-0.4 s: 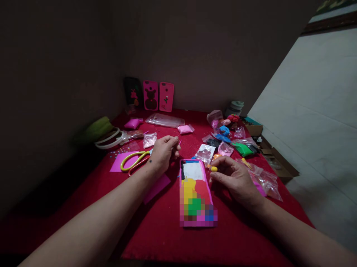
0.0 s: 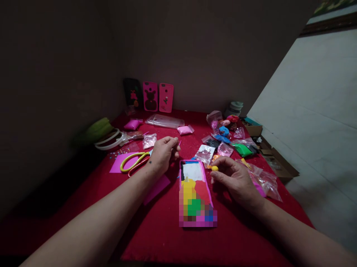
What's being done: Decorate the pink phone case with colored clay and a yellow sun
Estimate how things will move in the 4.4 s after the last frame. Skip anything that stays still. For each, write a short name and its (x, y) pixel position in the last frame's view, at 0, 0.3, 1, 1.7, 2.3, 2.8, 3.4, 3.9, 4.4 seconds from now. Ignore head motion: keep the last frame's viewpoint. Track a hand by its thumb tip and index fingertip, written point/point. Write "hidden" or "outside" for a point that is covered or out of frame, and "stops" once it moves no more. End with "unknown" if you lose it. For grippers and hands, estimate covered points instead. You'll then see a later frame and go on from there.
small yellow clay piece: (215, 168) (215, 170) (211, 170) (212, 169) (212, 170) (214, 172) (213, 168) (209, 158) (209, 159)
left hand: (180, 139)/(177, 145) (180, 139)/(177, 145) (180, 139)/(177, 145) (180, 140)/(177, 145) (181, 139)/(177, 145) (181, 140)/(178, 145) (182, 140)/(179, 145) (193, 143)/(191, 150) (210, 160)/(210, 157)
right hand: (210, 172)/(214, 169) (210, 173)/(216, 171) (209, 174)/(206, 166) (210, 170)/(208, 170) (208, 175)/(208, 166) (207, 177)/(212, 171) (211, 172)/(211, 165) (209, 160)/(209, 152) (208, 163)/(210, 152)

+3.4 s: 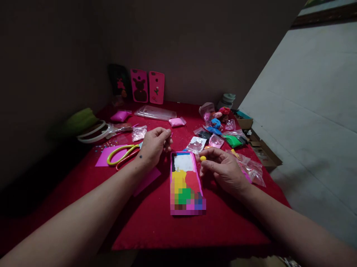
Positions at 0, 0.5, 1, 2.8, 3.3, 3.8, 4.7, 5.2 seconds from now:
small yellow clay piece: (203, 159) (199, 148) (198, 149) hidden hidden (218, 202) (225, 192) (214, 173)
left hand: (172, 131)/(169, 137) (183, 134)/(181, 141) (200, 151)/(199, 148) (246, 162)/(250, 134) (293, 215)/(279, 156) (236, 149)/(240, 133) (240, 179)/(246, 163) (222, 178)/(221, 177)
right hand: (200, 162)/(201, 155) (198, 150)/(199, 142) (197, 153)/(200, 142) (232, 149)/(203, 141) (238, 154)/(209, 145) (239, 153)/(207, 139) (238, 151)/(228, 150) (227, 136)/(204, 141)

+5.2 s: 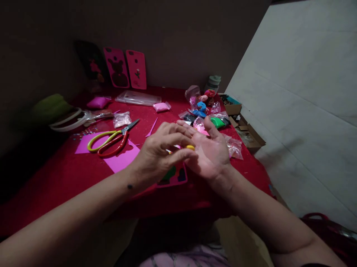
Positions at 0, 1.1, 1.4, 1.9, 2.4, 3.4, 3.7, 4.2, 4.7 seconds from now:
small yellow clay piece: (190, 148) (174, 129) (174, 130) (174, 131) (175, 130) (175, 133) stops
left hand: (195, 150)/(195, 150) (176, 134)/(179, 133) (177, 131)/(175, 135) (176, 133)/(176, 137) (172, 133)/(176, 132) (175, 135)/(176, 138) (169, 128)/(169, 131) (176, 134)/(175, 134) (176, 130)/(172, 139)
right hand: (202, 113)/(181, 120) (175, 126)/(176, 125) (177, 124)/(175, 130) (172, 130)/(175, 133) (173, 131)/(175, 131) (173, 134)/(171, 132) (174, 133)/(173, 134) (173, 132)/(175, 134) (174, 134)/(176, 136)

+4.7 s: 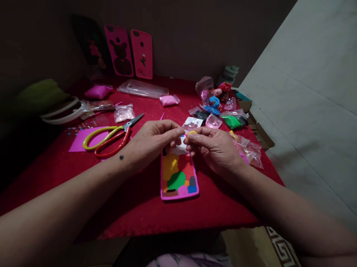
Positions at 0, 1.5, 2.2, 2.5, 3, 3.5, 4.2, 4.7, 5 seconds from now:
small yellow clay piece: (192, 134) (187, 139) (188, 141) (186, 138) stops
left hand: (189, 131)/(184, 142) (189, 139)/(186, 144) (189, 145)/(186, 147) (189, 140)/(186, 142) stops
right hand: (187, 136)/(189, 139) (181, 141)/(187, 131) (183, 142)/(188, 130) (183, 143)/(187, 134) (186, 136)/(189, 140) (183, 142)/(188, 137) (184, 141)/(188, 146) stops

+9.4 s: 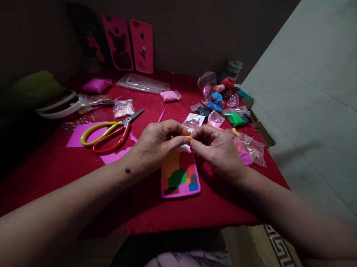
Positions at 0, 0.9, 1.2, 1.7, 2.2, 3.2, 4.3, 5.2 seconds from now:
left hand: (190, 139)/(190, 139) (190, 137)/(192, 138) (189, 138)/(189, 140) (189, 137)/(189, 140) (189, 138)/(189, 138) (189, 140)/(190, 138) (189, 138)/(190, 129) (189, 139)/(189, 128)
right hand: (187, 141)/(192, 143) (187, 141)/(192, 144) (188, 141)/(190, 144) (187, 141)/(191, 145) (187, 138)/(193, 143) (186, 139)/(192, 144) (190, 132)/(193, 143) (184, 140)/(192, 145)

